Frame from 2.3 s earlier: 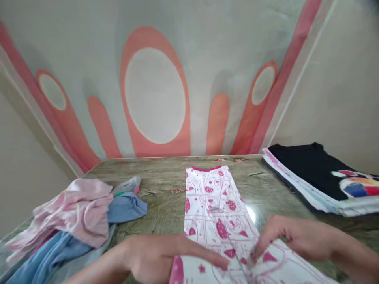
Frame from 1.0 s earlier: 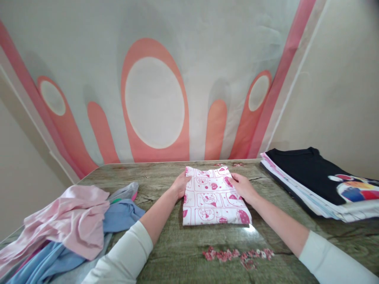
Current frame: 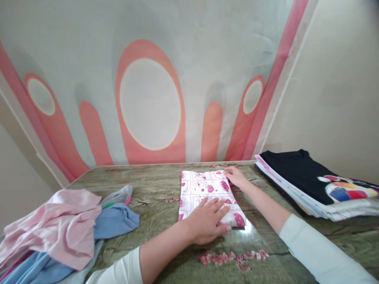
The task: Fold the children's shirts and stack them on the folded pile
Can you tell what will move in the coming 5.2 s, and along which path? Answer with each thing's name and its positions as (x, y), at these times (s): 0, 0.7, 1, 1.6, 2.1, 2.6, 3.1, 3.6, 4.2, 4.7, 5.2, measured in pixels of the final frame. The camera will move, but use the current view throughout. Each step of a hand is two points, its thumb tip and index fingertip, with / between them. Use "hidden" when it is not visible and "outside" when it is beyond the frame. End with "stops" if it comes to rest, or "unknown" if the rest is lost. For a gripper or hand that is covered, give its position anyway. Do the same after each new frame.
white shirt with pink strawberry print: (209, 197) (205, 191) (207, 183) (208, 180) (208, 182) (206, 181) (206, 182) (207, 183) (207, 182) (207, 182) (205, 193)
left hand: (232, 230)/(234, 209) (210, 218)/(220, 204) (185, 196)/(198, 187) (208, 209)/(211, 193) (190, 205)/(185, 186) (187, 202)/(189, 190) (200, 219)/(195, 199) (195, 216)/(197, 199) (203, 224)/(199, 202) (205, 225)/(201, 202) (201, 209)/(200, 199)
right hand: (223, 172)/(223, 170) (225, 175)/(224, 170) (232, 178)/(234, 177) (235, 176)/(240, 181) (227, 176)/(231, 178) (208, 187)/(208, 177) (208, 187)/(208, 176) (208, 187)/(204, 180) (224, 208)/(228, 189) (220, 207)/(224, 190) (219, 224)/(224, 219)

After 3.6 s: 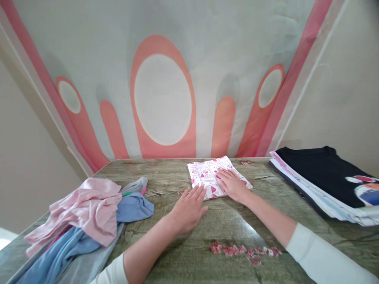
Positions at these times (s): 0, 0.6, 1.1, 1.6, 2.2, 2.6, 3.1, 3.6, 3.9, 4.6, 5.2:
white shirt with pink strawberry print: (217, 177) (218, 176) (218, 176) (216, 186) (215, 189) stops
left hand: (205, 207)/(207, 191) (213, 215)/(210, 194) (215, 216)/(211, 194) (212, 200)/(210, 192) (206, 183)/(203, 174) (205, 179)/(205, 175) (204, 181)/(202, 174) (185, 166)/(189, 162) (192, 167)/(194, 164) (193, 162)/(195, 166) (195, 168)/(192, 169)
right hand: (218, 181)/(214, 174) (234, 202)/(238, 184) (230, 201)/(234, 185) (230, 216)/(234, 212) (237, 171)/(234, 171) (232, 172)/(233, 175) (237, 175)/(238, 178) (233, 166)/(233, 167) (232, 165)/(232, 168) (233, 166)/(233, 168) (237, 168)/(237, 172)

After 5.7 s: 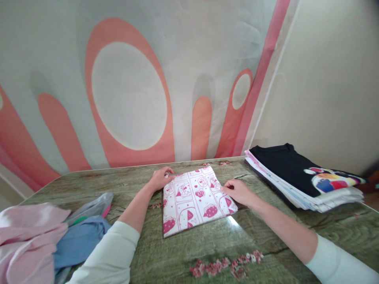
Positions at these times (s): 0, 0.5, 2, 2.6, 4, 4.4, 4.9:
white shirt with pink strawberry print: (195, 197) (195, 197) (196, 196) (198, 196) (198, 201) (191, 188) (193, 182)
left hand: (174, 177)/(172, 175) (174, 176)/(169, 174) (224, 218)/(218, 195) (203, 202)/(192, 185) (217, 218)/(216, 198) (199, 198)/(200, 187) (212, 210)/(211, 192)
right hand: (223, 189)/(226, 193) (224, 189)/(226, 193) (223, 220)/(216, 199) (226, 211)/(220, 191) (225, 204)/(224, 186) (214, 251)/(209, 220) (225, 201)/(215, 193)

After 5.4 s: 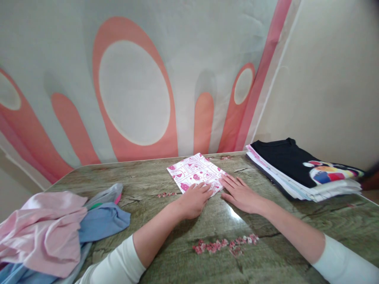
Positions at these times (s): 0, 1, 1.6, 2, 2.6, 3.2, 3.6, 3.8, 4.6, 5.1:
white shirt with pink strawberry print: (198, 174) (204, 179) (200, 177) (201, 181) (203, 184) (211, 175) stops
left hand: (209, 200)/(216, 192) (190, 182)/(186, 173) (198, 190)/(184, 189) (236, 234)/(219, 232) (175, 177)/(172, 179) (186, 185)/(185, 184) (193, 191)/(192, 188) (195, 192)/(194, 183) (199, 201)/(197, 184) (195, 203)/(199, 198)
right hand: (223, 196)/(219, 181) (210, 214)/(211, 197) (217, 204)/(209, 199) (237, 185)/(225, 179) (216, 200)/(216, 182) (224, 173)/(215, 167) (209, 184)/(206, 175) (209, 183)/(206, 175) unknown

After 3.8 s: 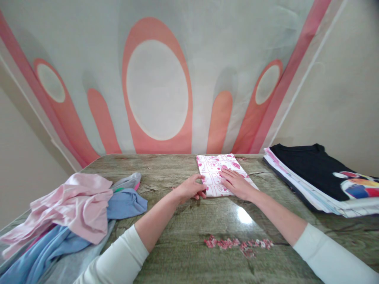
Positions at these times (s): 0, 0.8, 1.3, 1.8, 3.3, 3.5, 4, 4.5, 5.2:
white shirt with pink strawberry print: (224, 175) (224, 174) (224, 175) (219, 174) (219, 176) (218, 179) (219, 178) (221, 178) (220, 186)
left hand: (209, 188)/(207, 179) (212, 197)/(210, 181) (207, 198)/(212, 195) (195, 188)/(200, 186) (230, 220)/(219, 197) (237, 228)/(232, 209) (223, 213)/(219, 194) (193, 181)/(192, 171) (211, 192)/(212, 180)

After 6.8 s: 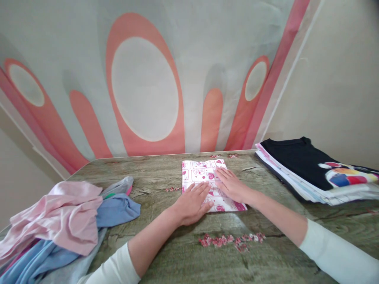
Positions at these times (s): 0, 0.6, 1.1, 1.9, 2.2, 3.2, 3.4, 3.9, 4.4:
white shirt with pink strawberry print: (209, 184) (211, 183) (205, 183) (203, 181) (203, 175) (196, 179) stops
left hand: (212, 203)/(213, 187) (216, 215)/(220, 193) (209, 196)/(207, 187) (212, 206)/(213, 187) (182, 182)/(189, 172) (197, 173)/(197, 164) (199, 174)/(197, 166) (182, 172)/(181, 164) (201, 198)/(201, 178)
right hand: (217, 183)/(215, 171) (237, 188)/(234, 173) (217, 225)/(214, 196) (233, 174)/(229, 167) (232, 187)/(230, 181) (201, 173)/(202, 164) (206, 173)/(210, 164) (215, 172)/(221, 160) (222, 167)/(219, 162)

